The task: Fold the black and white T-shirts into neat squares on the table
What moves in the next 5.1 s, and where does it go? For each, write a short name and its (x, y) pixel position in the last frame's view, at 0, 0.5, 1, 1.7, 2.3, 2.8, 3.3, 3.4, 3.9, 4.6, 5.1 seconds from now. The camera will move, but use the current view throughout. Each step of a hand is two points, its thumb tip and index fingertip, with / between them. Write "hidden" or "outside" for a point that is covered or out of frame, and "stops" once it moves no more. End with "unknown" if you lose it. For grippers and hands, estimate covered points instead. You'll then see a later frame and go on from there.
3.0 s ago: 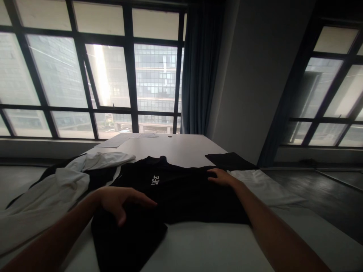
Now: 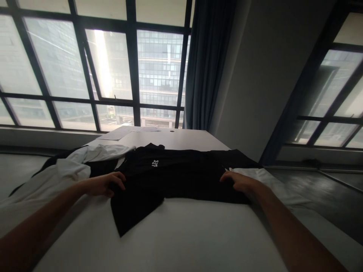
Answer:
left hand: (114, 197)/(122, 192) (113, 178)/(116, 181) (120, 182)/(128, 172) (113, 192)/(122, 182) (109, 206)/(126, 198) (126, 162)/(128, 165) (118, 188)/(122, 174) (116, 189)/(120, 177) (127, 174)/(128, 171) (132, 181)/(136, 173) (132, 172)/(134, 171)
right hand: (236, 189)/(220, 183) (225, 178)/(226, 181) (220, 172)/(222, 175) (233, 182)/(225, 171) (207, 180)/(201, 178) (206, 180)/(201, 177) (207, 176)/(206, 173) (208, 176)/(208, 175) (210, 173)/(211, 171) (209, 174)/(207, 171) (215, 173)/(211, 170)

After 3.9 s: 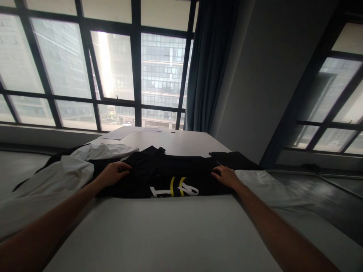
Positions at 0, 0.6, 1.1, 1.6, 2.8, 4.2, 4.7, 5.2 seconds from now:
black T-shirt with white and yellow print: (171, 178) (171, 177) (173, 178) (171, 179) (175, 181) (175, 189) (177, 188) (172, 180)
left hand: (130, 171)/(131, 169) (135, 179)/(138, 172) (135, 170)/(137, 169) unknown

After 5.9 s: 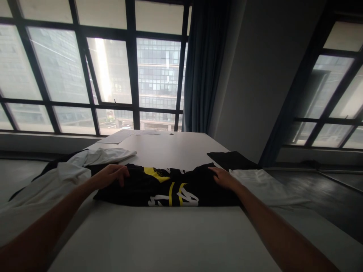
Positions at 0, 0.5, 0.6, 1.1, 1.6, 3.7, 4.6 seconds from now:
left hand: (129, 168)/(129, 176) (138, 191)/(141, 176) (138, 192)/(140, 176) (137, 191)/(137, 177) (137, 168)/(137, 168) (98, 199)/(109, 187) (121, 177)/(121, 179)
right hand: (215, 176)/(209, 168) (215, 174)/(206, 165) (213, 173)/(202, 165) (224, 173)/(218, 174) (220, 173)/(218, 172) (244, 194)/(238, 186) (216, 182)/(217, 180)

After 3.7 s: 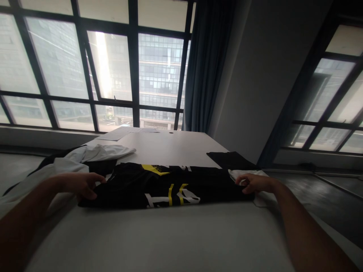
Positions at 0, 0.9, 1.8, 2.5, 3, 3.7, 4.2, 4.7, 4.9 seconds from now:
black T-shirt with white and yellow print: (170, 187) (171, 190) (170, 190) (175, 180) (176, 173) (179, 175) (176, 175) (168, 186) (163, 186)
left hand: (96, 196)/(107, 184) (119, 174)/(119, 176) (128, 169)/(129, 168) (148, 185)/(156, 173) (141, 157)/(141, 154) (166, 153)/(162, 150) (165, 154)/(162, 147) (154, 187)/(158, 176) (141, 193)/(149, 181)
right hand: (243, 194)/(237, 186) (216, 181)/(216, 179) (216, 172)/(219, 176) (212, 176)/(210, 171) (214, 178)/(214, 178) (213, 181)/(209, 181) (204, 194)/(203, 196) (194, 205)/(190, 205) (195, 198)/(185, 197)

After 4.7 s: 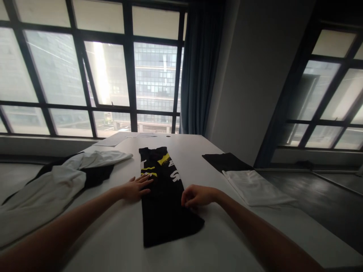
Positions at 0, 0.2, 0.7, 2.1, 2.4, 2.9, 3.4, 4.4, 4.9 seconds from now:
black T-shirt with white and yellow print: (163, 189) (155, 189) (149, 191) (154, 183) (155, 184) (154, 185) (156, 185) stops
left hand: (150, 190)/(154, 180) (136, 196)/(144, 185) (129, 223)/(126, 222) (136, 185)/(139, 171) (143, 186)/(146, 175) (145, 193)/(144, 179) (133, 191)/(141, 191) (142, 182)/(142, 170) (155, 190)/(158, 180)
right hand: (187, 206)/(183, 206) (188, 199)/(179, 199) (185, 202)/(181, 203) (180, 185)/(174, 176) (174, 181)/(172, 173) (165, 193)/(167, 178) (181, 186)/(173, 185) (174, 179)/(172, 170) (164, 185)/(163, 175)

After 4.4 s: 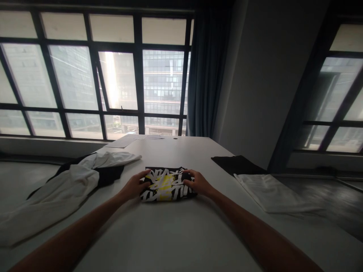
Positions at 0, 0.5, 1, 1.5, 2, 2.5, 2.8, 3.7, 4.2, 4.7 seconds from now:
black T-shirt with white and yellow print: (167, 185) (168, 182) (170, 183) (170, 183) (164, 184) (165, 183) (183, 167) (218, 164) (235, 163) (235, 163)
left hand: (152, 183)/(152, 171) (166, 191)/(168, 181) (170, 185)/(168, 178) (165, 178)/(162, 171) (148, 182)/(148, 175) (148, 182)/(149, 177) (147, 182)/(149, 177) (148, 183)/(149, 177) (116, 169)/(114, 167) (108, 162)/(104, 158)
right hand: (184, 181)/(182, 172) (174, 187)/(173, 176) (175, 190)/(173, 180) (175, 190)/(174, 180) (180, 180)/(186, 172) (174, 167)/(177, 169) (189, 150)/(191, 149) unknown

